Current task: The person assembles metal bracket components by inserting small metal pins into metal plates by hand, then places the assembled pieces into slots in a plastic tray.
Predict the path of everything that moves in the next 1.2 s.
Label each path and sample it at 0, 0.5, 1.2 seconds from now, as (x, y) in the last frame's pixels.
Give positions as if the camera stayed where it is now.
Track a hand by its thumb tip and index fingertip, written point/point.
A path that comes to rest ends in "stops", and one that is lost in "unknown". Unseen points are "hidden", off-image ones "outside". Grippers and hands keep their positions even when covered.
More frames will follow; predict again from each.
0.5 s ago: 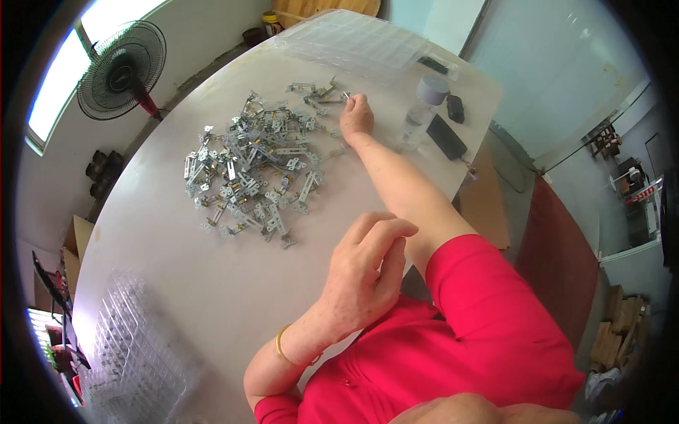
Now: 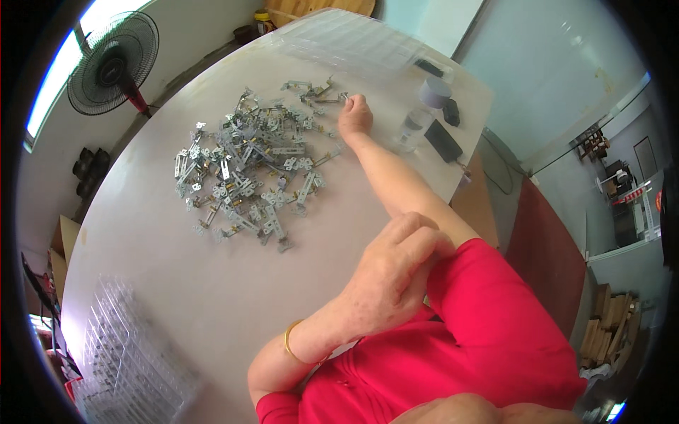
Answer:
left hand: (407, 261)/(449, 246) (374, 236)/(401, 217) (384, 247)/(405, 214)

